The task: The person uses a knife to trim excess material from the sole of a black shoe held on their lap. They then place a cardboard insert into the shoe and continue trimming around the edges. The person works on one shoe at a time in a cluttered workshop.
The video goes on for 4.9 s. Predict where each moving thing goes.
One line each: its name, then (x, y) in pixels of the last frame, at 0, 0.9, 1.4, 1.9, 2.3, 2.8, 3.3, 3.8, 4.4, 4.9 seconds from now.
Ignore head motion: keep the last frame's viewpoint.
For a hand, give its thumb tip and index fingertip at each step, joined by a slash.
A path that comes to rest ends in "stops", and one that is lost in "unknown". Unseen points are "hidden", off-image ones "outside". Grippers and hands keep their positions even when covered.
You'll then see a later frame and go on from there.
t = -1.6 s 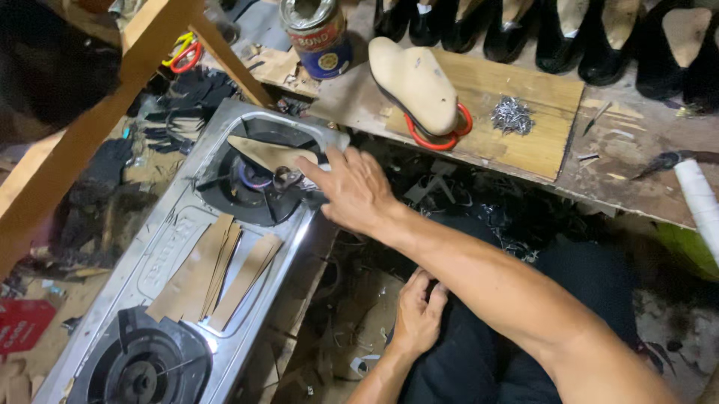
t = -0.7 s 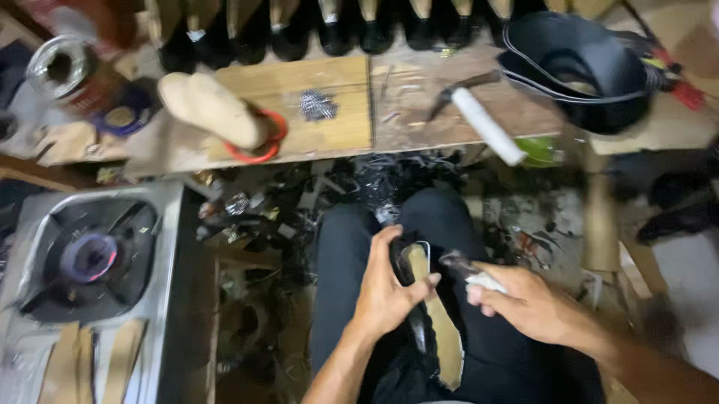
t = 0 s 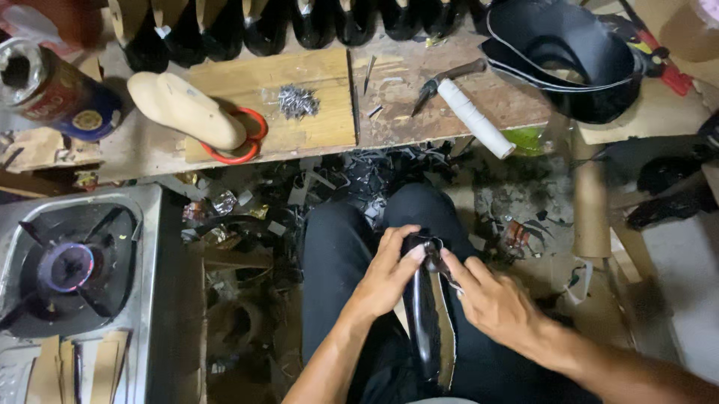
black shoe on a last: (429, 314) (429, 326) (432, 332) (431, 331) (433, 333) (432, 337) (422, 324) (415, 325) (354, 255) (353, 250)
lasting pliers with white-wrapped handles: (443, 269) (457, 281) (456, 287) (445, 290) (448, 287) (457, 285) (515, 328) (428, 293) (380, 274) (355, 290)
left hand: (421, 253)/(418, 228) (425, 261)/(421, 230) (433, 273)/(418, 230) (423, 261)/(423, 237) (425, 265)/(426, 244) (419, 269)/(419, 252) (381, 246)/(401, 254) (371, 247)/(391, 252) (347, 276)/(339, 244) (328, 270)/(320, 243)
right hand: (463, 290)/(444, 247) (460, 295)/(455, 257) (463, 304)/(453, 255) (452, 303)/(451, 255) (460, 312)/(457, 261) (459, 307)/(464, 301) (493, 314)/(478, 291) (433, 309)/(445, 308) (415, 292)/(387, 253) (379, 303)/(360, 254)

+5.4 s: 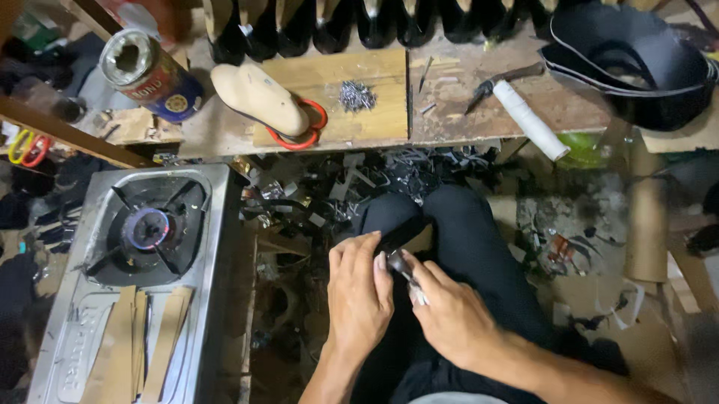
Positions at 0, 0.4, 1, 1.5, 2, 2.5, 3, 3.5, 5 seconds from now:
black shoe on a last: (404, 238) (404, 240) (393, 240) (432, 234) (435, 233) (431, 232) (431, 233) (435, 230) (429, 229)
lasting pliers with white-wrapped handles: (407, 276) (404, 282) (452, 328) (498, 367) stops
hammer with white handle: (520, 111) (520, 111) (520, 111) (520, 111) (516, 104) (547, 213) (483, 299) (421, 267) (461, 252)
left hand: (380, 259)/(377, 234) (380, 259)/(380, 239) (343, 253)/(351, 234) (395, 267)/(384, 225) (399, 263)/(391, 231) (400, 263)/(373, 225) (402, 266)/(371, 227) (402, 269)/(377, 229) (402, 269)/(371, 232)
right hand: (416, 294)/(409, 255) (413, 298)/(406, 255) (468, 347)/(444, 311) (478, 338)/(460, 302) (515, 129)/(532, 98) (531, 244)/(529, 216) (428, 293)/(429, 262) (422, 284)/(423, 259) (458, 275)/(465, 255)

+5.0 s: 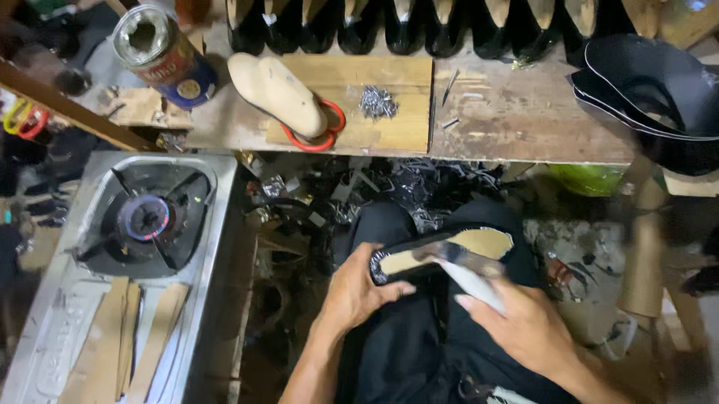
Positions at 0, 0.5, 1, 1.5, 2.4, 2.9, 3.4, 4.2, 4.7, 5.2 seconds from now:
black shoe on a last: (440, 252) (465, 254) (462, 258) (462, 257) (484, 329) (460, 319) (450, 300) (451, 304) (449, 306) (440, 320)
hammer with white handle: (472, 281) (523, 273) (555, 273) (661, 296) (559, 156) (542, 145) stops
tan cardboard strip: hidden hidden hidden hidden hidden hidden hidden (132, 305) (97, 202) (345, 270)
left hand: (410, 292)/(379, 248) (434, 286)/(433, 227) (435, 284)/(427, 233) (428, 280)/(424, 234) (447, 359)/(436, 306) (313, 277)/(299, 260) (155, 324)/(145, 322) (125, 321)/(122, 315) (69, 198)/(75, 199) (315, 267)/(317, 271)
right hand: (466, 302)/(474, 281) (505, 293)/(516, 278) (530, 294)/(535, 289) (620, 306)/(628, 280) (542, 184)/(549, 152) (491, 335)/(488, 321) (483, 297)/(483, 284) (488, 299)/(489, 289) (488, 302)/(487, 293) (466, 340)/(465, 297)

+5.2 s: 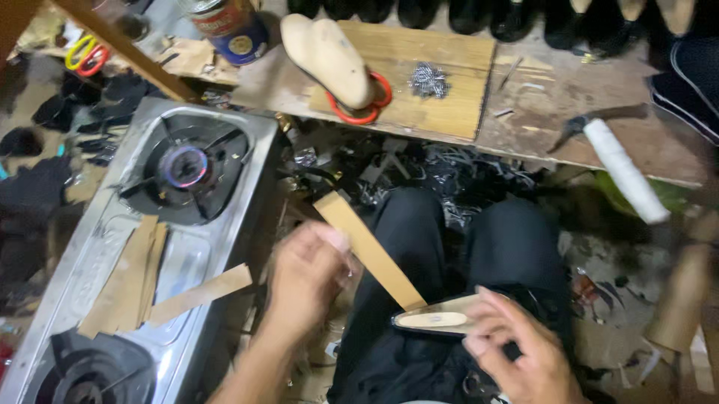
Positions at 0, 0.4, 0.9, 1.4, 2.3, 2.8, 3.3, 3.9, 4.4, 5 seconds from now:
black shoe on a last: (455, 321) (455, 321) (455, 321) (466, 272) (474, 258) (475, 258) stops
hammer with white handle: (613, 156) (613, 156) (613, 156) (613, 156) (613, 156) (613, 156) (613, 156) (601, 225) (566, 322) (590, 331)
tan cardboard strip: (370, 251) (497, 282) (500, 284) (528, 275) (470, 261) (475, 261) (481, 262) stops
left hand: (340, 244)/(342, 249) (302, 287)/(295, 279) (278, 275)/(273, 256) (424, 295)/(416, 254) (419, 238)/(426, 228) (429, 244)/(426, 229) (433, 246)/(425, 233) (431, 241)/(424, 229) (435, 239)/(427, 229) (428, 242)/(422, 231)
right hand: (482, 344)/(488, 301) (525, 326)/(527, 303) (538, 326)/(538, 306) (577, 308)/(566, 288) (520, 268)/(508, 259) (520, 269)/(507, 261) (535, 253)/(548, 235) (571, 252)/(595, 225) (548, 334)/(567, 321) (566, 344)/(575, 315)

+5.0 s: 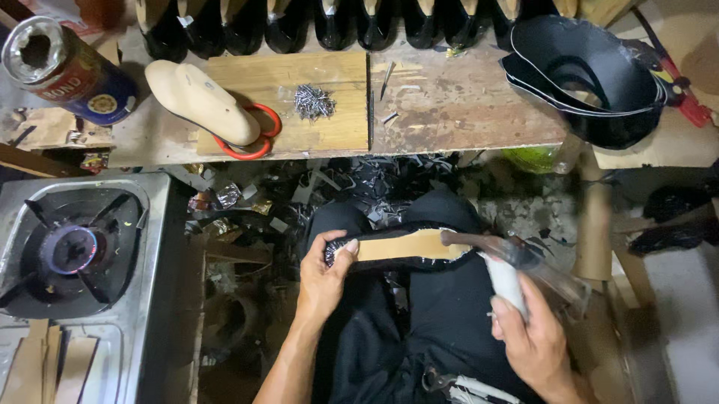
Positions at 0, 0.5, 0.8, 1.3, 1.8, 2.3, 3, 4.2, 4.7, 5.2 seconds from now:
black shoe on a last: (400, 248) (400, 244) (402, 243) (413, 300) (428, 307) (423, 261) (387, 254) hidden hidden hidden
hammer with white handle: (507, 284) (439, 282) (468, 311) (486, 134) (478, 126) (483, 118) stops
left hand: (353, 246)/(347, 236) (354, 244)/(350, 233) (334, 237)/(348, 234) (375, 314)/(363, 266) (401, 343)/(400, 283) (387, 287)/(380, 245) (325, 227)/(348, 207) (376, 219)/(355, 192) (373, 207)/(337, 166) (353, 207)/(297, 147)
right hand: (493, 301)/(496, 273) (440, 300)/(440, 277) (438, 315)/(435, 302) (483, 160)/(494, 120) (481, 171)/(492, 137) (427, 333)/(450, 277) (424, 287)/(430, 256) unknown

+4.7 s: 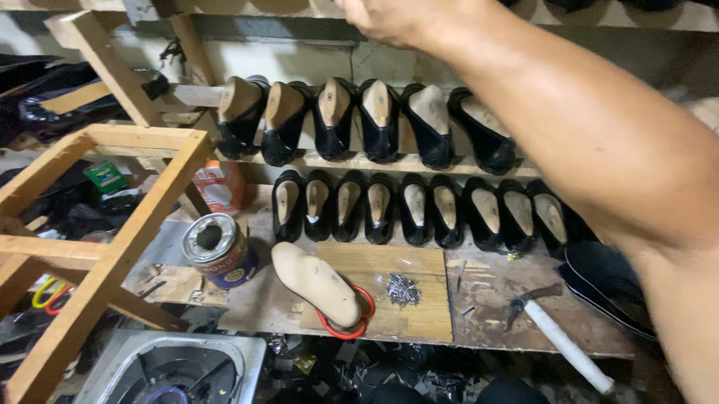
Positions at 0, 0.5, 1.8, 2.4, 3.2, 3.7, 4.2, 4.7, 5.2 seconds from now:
bare beige shoe last: hidden outside (349, 386) outside outside outside outside outside outside
left hand: outside/(432, 373) outside/(403, 356) outside outside unknown
right hand: (362, 48)/(378, 20) (429, 51)/outside (379, 393)/(376, 364) outside outside/(389, 382) outside outside outside outside

